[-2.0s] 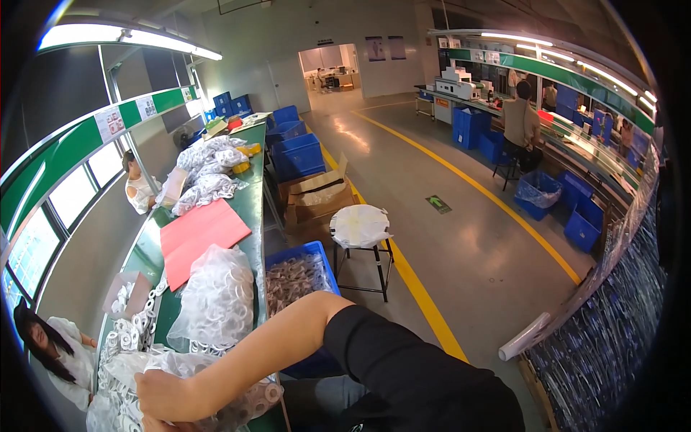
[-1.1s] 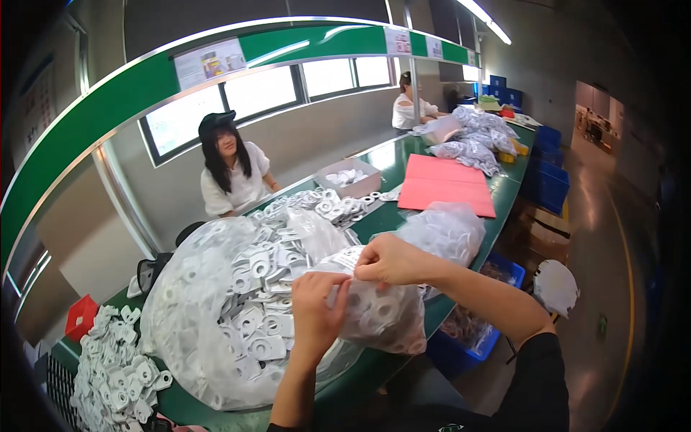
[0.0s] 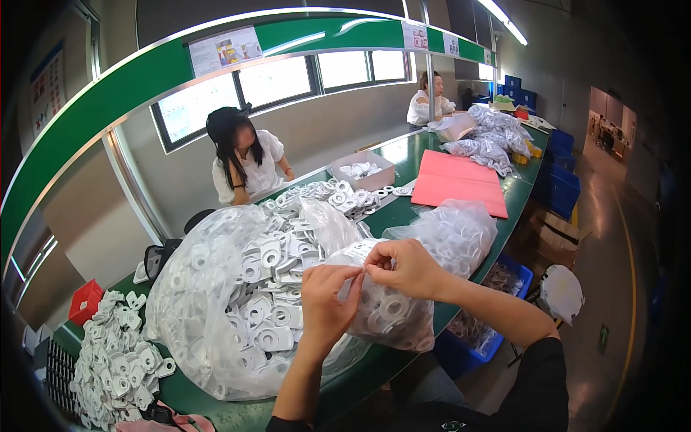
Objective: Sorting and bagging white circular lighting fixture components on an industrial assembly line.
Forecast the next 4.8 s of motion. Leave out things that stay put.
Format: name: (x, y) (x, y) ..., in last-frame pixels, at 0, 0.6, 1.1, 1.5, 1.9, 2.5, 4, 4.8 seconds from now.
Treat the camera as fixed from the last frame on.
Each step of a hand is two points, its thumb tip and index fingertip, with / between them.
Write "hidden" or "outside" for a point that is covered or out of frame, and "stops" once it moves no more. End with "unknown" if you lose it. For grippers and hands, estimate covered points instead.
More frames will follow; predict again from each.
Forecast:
left hand: (359, 278)/(359, 274) (356, 276)/(353, 274) (356, 278)/(354, 275) (356, 279)/(354, 273) (357, 278)/(356, 276) (358, 276)/(355, 270) (350, 279)/(353, 271) (339, 290)/(329, 292)

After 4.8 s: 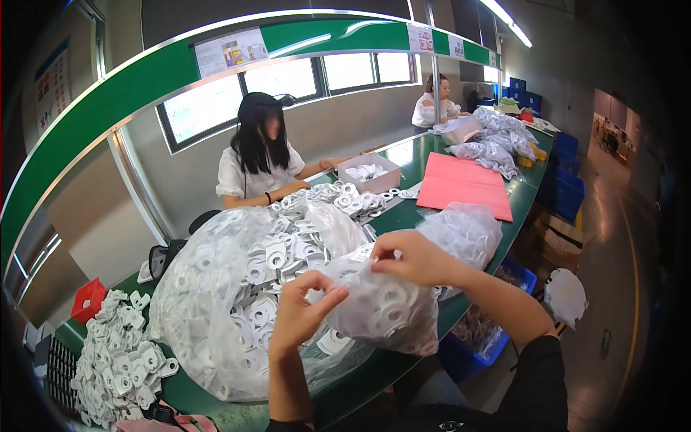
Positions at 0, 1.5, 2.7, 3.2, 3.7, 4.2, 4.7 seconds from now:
small labeled clear bag of white rings: (383, 303) (402, 194) (401, 211) stops
white plastic plate with round hole: hidden hidden hidden (385, 266) (359, 297) (357, 292) (321, 336)
left hand: (345, 293)/(335, 295) (271, 424)/outside (219, 361)/(275, 340) (379, 324)/(383, 300) (347, 297)/(348, 274) (339, 306)/(326, 286) (321, 333)/(326, 327)
right hand: (378, 272)/(375, 264) (398, 195)/(396, 197) (387, 237)/(392, 235) (398, 248)/(394, 246) (360, 279)/(357, 280) (356, 278)/(354, 276) (360, 286)/(358, 278)

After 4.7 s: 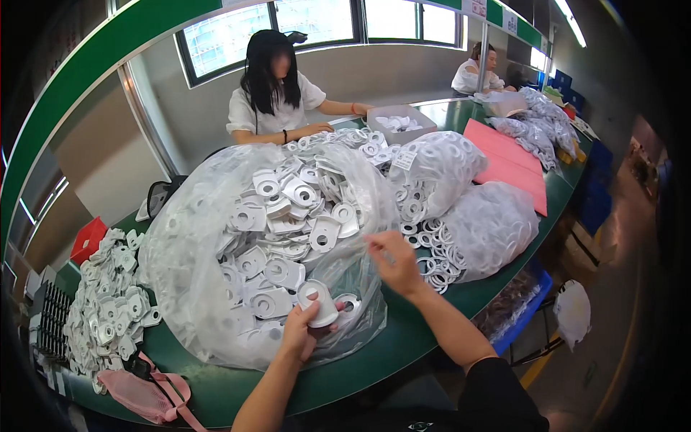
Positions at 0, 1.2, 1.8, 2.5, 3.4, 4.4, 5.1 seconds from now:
white plastic plate with round hole: (317, 303) (318, 303) (312, 301) (317, 300) (318, 302) (326, 292) (330, 296)
white plastic ring: hidden (323, 281) (307, 292) (315, 291) (316, 294) hidden hidden
thin white plastic split ring: hidden hidden (425, 258) (317, 286) (319, 290) hidden hidden
left hand: (318, 301)/(326, 293) (298, 295)/(320, 287) (310, 300)/(314, 285) (326, 312)/(318, 283) (316, 302)/(320, 285) (324, 298)/(325, 295) (327, 300)/(328, 303)
right hand: (373, 253)/(371, 243) (332, 264)/(330, 260) (431, 265)/(435, 260) (324, 277)/(323, 278) (328, 284)/(328, 281) (335, 272)/(330, 273) (340, 291)/(339, 290)

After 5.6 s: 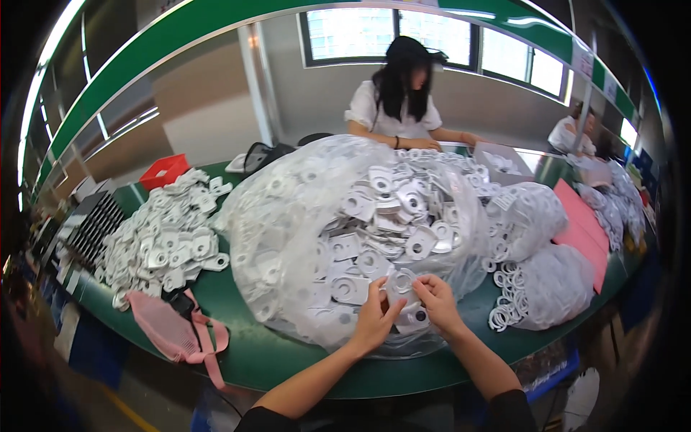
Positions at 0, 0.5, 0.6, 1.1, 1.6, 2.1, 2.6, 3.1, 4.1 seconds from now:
white plastic plate with round hole: (401, 287) (404, 288) (404, 288) (135, 199) hidden hidden hidden hidden hidden
left hand: (400, 299)/(391, 284) (398, 306)/(391, 276) (395, 301)/(391, 270) (122, 195)/(127, 196) (264, 236)/(258, 213) (413, 331)/(417, 303) (409, 304)/(416, 297) (418, 319)/(426, 313) (415, 320)/(418, 306)
right hand: (416, 285)/(412, 287) (409, 297)/(411, 285) (420, 289)/(417, 282) (424, 282)/(421, 276) (451, 266)/(448, 260) (495, 332)/(499, 311) (482, 278)/(486, 275) (435, 313)/(435, 306) (530, 286)/(529, 287)

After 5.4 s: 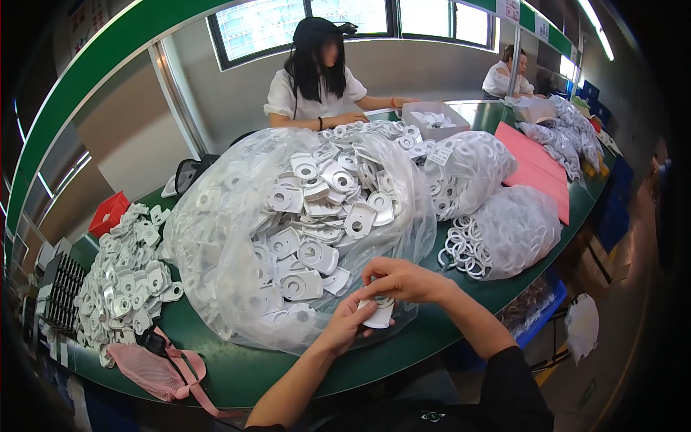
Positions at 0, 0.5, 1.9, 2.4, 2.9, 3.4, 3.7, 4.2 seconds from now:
white plastic plate with round hole: (377, 311) (367, 298) (375, 293) (363, 270) (360, 278) (143, 242) hidden hidden
left hand: (375, 306)/(384, 290) (369, 299)/(370, 283) (363, 286)/(362, 290) (368, 285)/(348, 268) (359, 291)/(343, 270) (144, 258)/(131, 249) (110, 261)/(94, 262) (312, 262)/(298, 253)
right hand: (380, 295)/(363, 296) (370, 278)/(367, 276) (376, 281)/(376, 280) (378, 259)/(378, 266) (369, 276)/(365, 270) (424, 221)/(425, 213) (440, 238)/(449, 234) (441, 217)/(443, 211)

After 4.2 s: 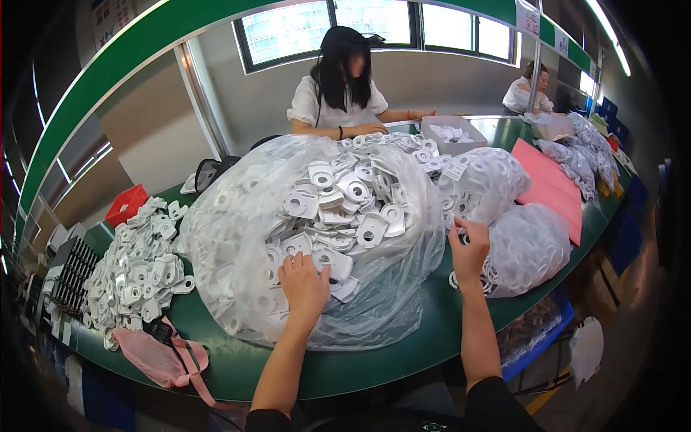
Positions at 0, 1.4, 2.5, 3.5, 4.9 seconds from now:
white plastic plate with round hole: (333, 264) (362, 295) (368, 288) (365, 292) (361, 288)
white plastic ring: (462, 237) (358, 284) (366, 281) (366, 282) (357, 288)
thin white plastic split ring: hidden (472, 240) (367, 275) (368, 280) (359, 285)
left hand: (324, 268)/(311, 258) (354, 285)/(367, 278) (370, 300)/(369, 275) (367, 296)/(369, 279) (338, 277)/(353, 281)
right hand: (452, 233)/(454, 227) (475, 252)/(477, 247) (376, 268)/(374, 267) (371, 276)/(376, 266) (365, 273)/(359, 270)

